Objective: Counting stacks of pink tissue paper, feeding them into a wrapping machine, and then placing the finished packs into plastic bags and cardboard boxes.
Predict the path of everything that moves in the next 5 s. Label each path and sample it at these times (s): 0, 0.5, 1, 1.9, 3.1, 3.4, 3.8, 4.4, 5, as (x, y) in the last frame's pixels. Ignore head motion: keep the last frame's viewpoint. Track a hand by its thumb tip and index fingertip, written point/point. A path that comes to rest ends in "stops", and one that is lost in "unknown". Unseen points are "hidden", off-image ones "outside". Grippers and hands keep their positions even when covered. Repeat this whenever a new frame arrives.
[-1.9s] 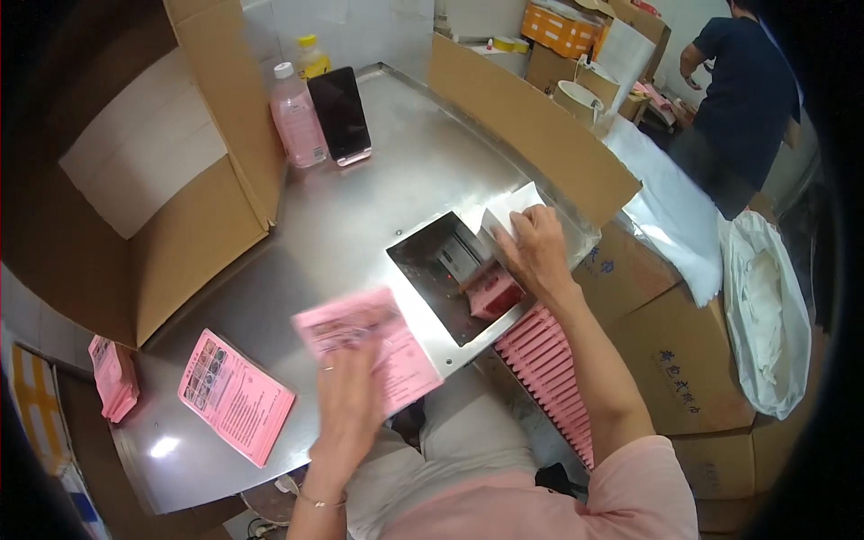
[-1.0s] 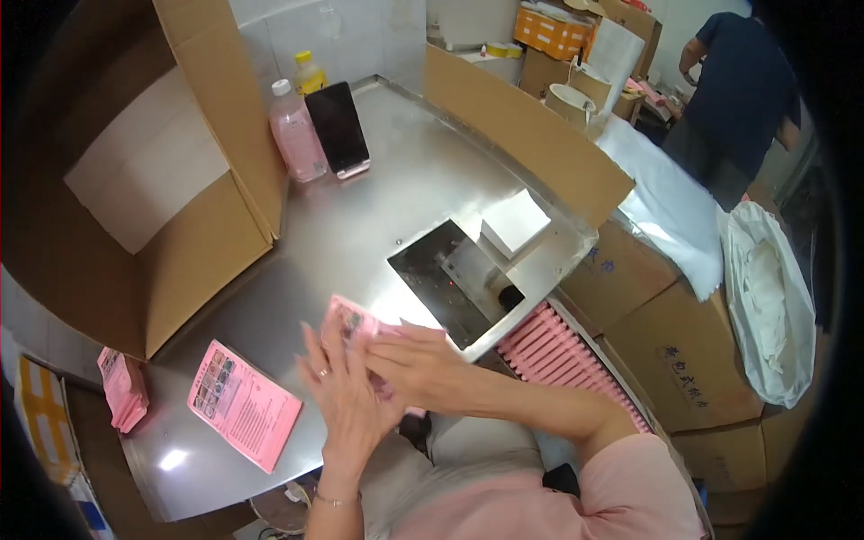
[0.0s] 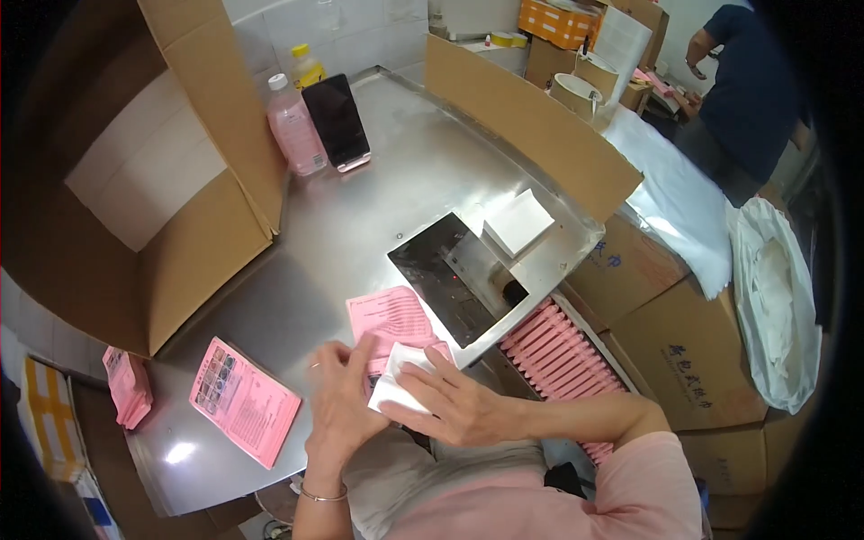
pink printed wrapper: (391, 337) (443, 276) (487, 281) hidden hidden hidden hidden hidden hidden
pink printed wrapper: (244, 401) (244, 401) (269, 362) (410, 328) (394, 329) (412, 344) (421, 291) (484, 267) hidden
thin bunch of white tissues: (518, 220) (518, 220) (508, 214) (408, 387) hidden hidden hidden hidden hidden
thin bunch of white tissues: hidden hidden hidden (519, 218) (516, 216) (413, 356) hidden hidden hidden
left hand: (396, 389)/(382, 343) (358, 411)/(357, 387) (287, 387)/(281, 374) (406, 382)/(382, 334) (408, 355)/(386, 341) (412, 395)/(397, 348) (397, 391)/(390, 347) (289, 414)/(253, 394) (180, 241)/(141, 211)
right hand: (418, 388)/(399, 371) (460, 290)/(451, 272) (508, 230)/(509, 220) (427, 376)/(406, 360) (515, 234)/(513, 219) (446, 369)/(421, 350) (421, 294)/(420, 282) (525, 244)/(526, 233) (196, 158)/(215, 117)

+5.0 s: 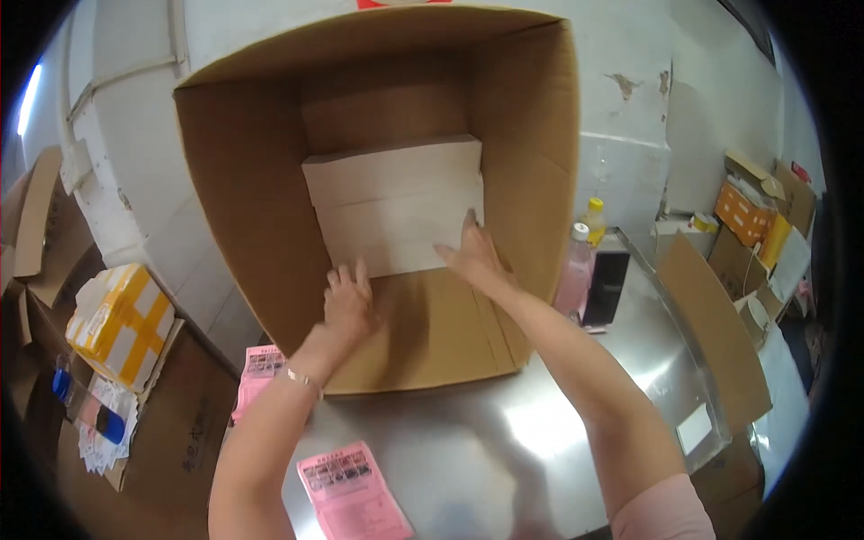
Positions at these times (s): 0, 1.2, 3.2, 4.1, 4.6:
long row of white tissues: (394, 173) (364, 175) (498, 415) (478, 416) (473, 401)
left hand: (381, 310)/(353, 256) (339, 190)/(296, 165) (399, 462)/(372, 424) (389, 420)/(344, 391) (419, 420)/(385, 388)
right hand: (439, 245)/(470, 213) (424, 171)/(455, 145) (581, 420)/(601, 395) (584, 393)/(589, 385) (513, 429)/(535, 392)

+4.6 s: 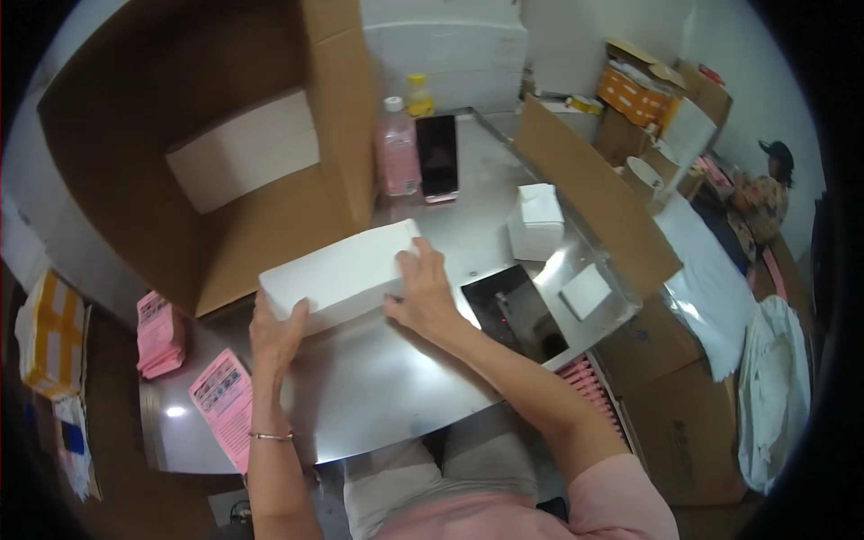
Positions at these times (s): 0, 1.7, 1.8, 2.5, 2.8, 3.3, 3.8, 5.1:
pink printed wrapper: (227, 408) (227, 408) (227, 408) (227, 408) (227, 408) hidden hidden (454, 375)
long row of white tissues: (340, 275) (489, 222) (489, 222) (529, 210) (544, 214) stops
stack of white tissues: (536, 221) (544, 217) (542, 224) (568, 257) stops
stack of white tissues: hidden (420, 215) (434, 211) (501, 162) (515, 168) stops
crumpled white tissue: (540, 202) (540, 202) (539, 205) (572, 248) (575, 252) (760, 344) hidden hidden
left hand: (299, 303)/(268, 286) (407, 212)/(411, 216) (422, 205)/(424, 213) (487, 168)/(461, 167) (476, 299)/(474, 301) unknown
right hand: (389, 298)/(398, 258) (558, 214)/(563, 206) (567, 220)/(566, 213) (587, 279)/(594, 260) (572, 277)/(577, 264) (773, 360)/(765, 363) (761, 373)/(766, 369) (570, 265)/(576, 247)

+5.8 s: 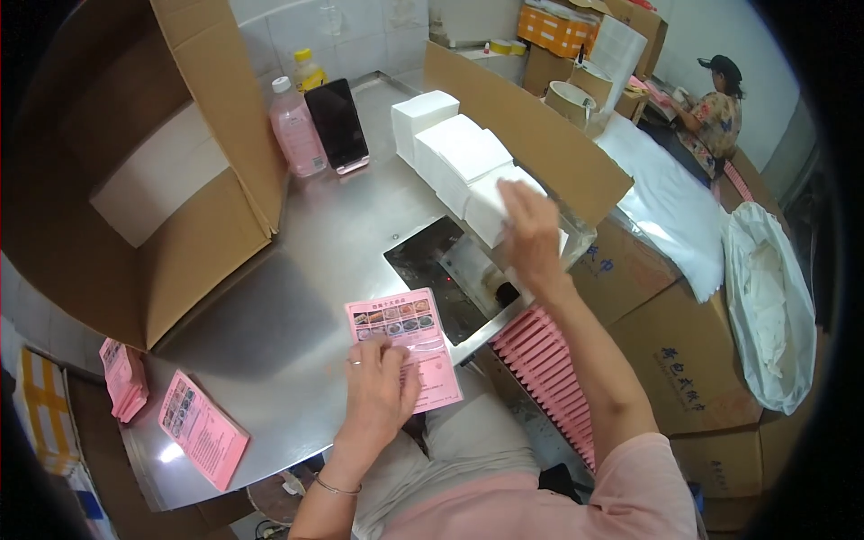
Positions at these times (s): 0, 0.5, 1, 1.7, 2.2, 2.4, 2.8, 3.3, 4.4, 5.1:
pink printed wrapper: (404, 351) (352, 343) (368, 337) (393, 290) (475, 278) (475, 278) hidden hidden hidden hidden
pink printed wrapper: (203, 428) (203, 428) (203, 428) (203, 428) (212, 408) (227, 398) (227, 400) (336, 356) (376, 334) (421, 287)
thin bunch of white tissues: (537, 245) (537, 245) (537, 245) (537, 245) (538, 240) (534, 248) (514, 186) hidden hidden hidden
left hand: (409, 370)/(398, 359) (380, 369)/(349, 326) (397, 368)/(348, 343) (386, 379)/(369, 323) (206, 414)/(190, 409) (222, 408)/(204, 392) (225, 405)/(221, 405) (355, 372)/(345, 374) (400, 363)/(366, 338) (369, 396)/(365, 349)
right hand: (508, 219)/(502, 185) (395, 360)/(383, 330) (498, 207)/(502, 205) (394, 307)/(389, 286) (516, 272)/(523, 253) (529, 264)/(536, 262) (505, 207)/(502, 191) (500, 216)/(500, 201) (498, 212)/(497, 201) (418, 290)/(419, 281)

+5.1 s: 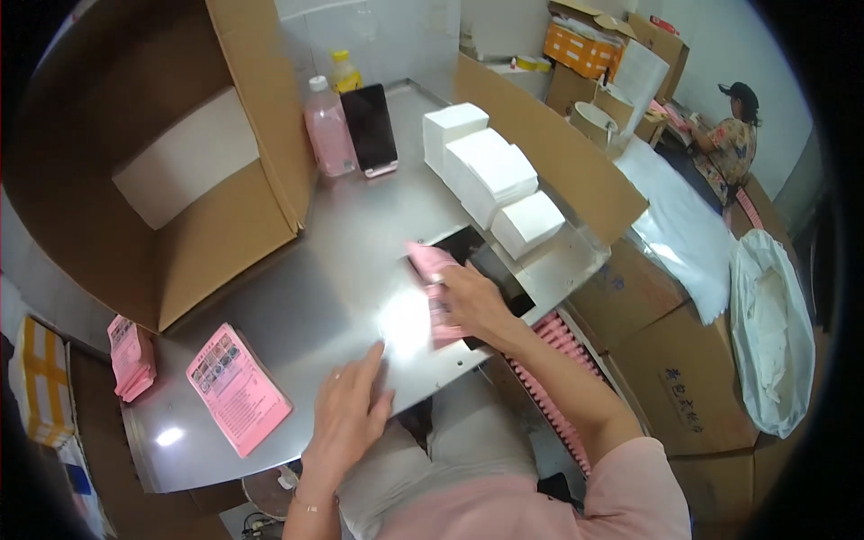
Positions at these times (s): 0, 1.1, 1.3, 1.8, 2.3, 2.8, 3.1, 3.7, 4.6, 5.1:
pink printed wrapper: (238, 387) (431, 346) (409, 327) (408, 326) (417, 331) (413, 294) hidden hidden hidden hidden
pink printed wrapper: hidden (244, 390) (244, 390) (244, 390) (244, 390) (244, 390) (240, 384) (396, 346) (402, 332) (434, 339)
thin bunch of white tissues: (531, 216) (490, 230) (410, 346) hidden hidden hidden hidden hidden hidden hidden
left hand: (382, 394)/(383, 348) (429, 374)/(424, 356) (408, 380)/(385, 327) (423, 360)/(395, 329) (423, 356)/(405, 335) (407, 376)/(393, 313) (289, 416)/(285, 404) (400, 366)/(394, 348) (407, 359)/(382, 331) (432, 375)/(422, 345)
right hand: (437, 295)/(437, 286) (505, 255)/(497, 229) (420, 368)/(402, 344) (515, 237)/(524, 228) (530, 235)/(526, 215) (415, 308)/(414, 289) (480, 263)/(487, 256) (522, 237)/(527, 238) (504, 255)/(510, 238) (520, 256)/(516, 230)

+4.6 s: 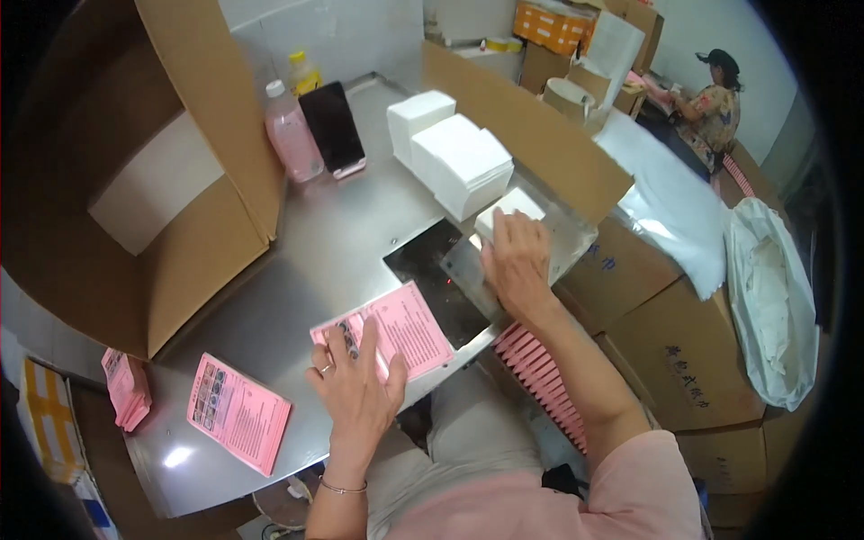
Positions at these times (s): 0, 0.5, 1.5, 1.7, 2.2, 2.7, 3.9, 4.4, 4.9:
pink printed wrapper: (385, 337) (419, 342) (486, 283) (486, 283) hidden hidden hidden hidden hidden
pink printed wrapper: (239, 412) (239, 412) (238, 404) (375, 346) (388, 353) (400, 347) (402, 327) (399, 337) (394, 335)
thin bunch of white tissues: hidden hidden (508, 217) (507, 222) (505, 223) (514, 219) (547, 181) (473, 155) (471, 156)
left hand: (396, 362)/(367, 335) (423, 376)/(410, 346) (239, 427)/(233, 409) (364, 376)/(361, 347) (387, 368)/(384, 366) (399, 365)/(395, 364) (419, 375)/(384, 343) (416, 358)/(391, 345) (412, 356)/(390, 341)
right hand: (487, 246)/(492, 229) (504, 245)/(497, 219) (502, 238)/(506, 231) (503, 239)/(505, 228) (503, 238)/(506, 227) (513, 234)/(511, 216) (508, 220)/(508, 203) (464, 177)/(467, 166) (464, 176)/(467, 164)

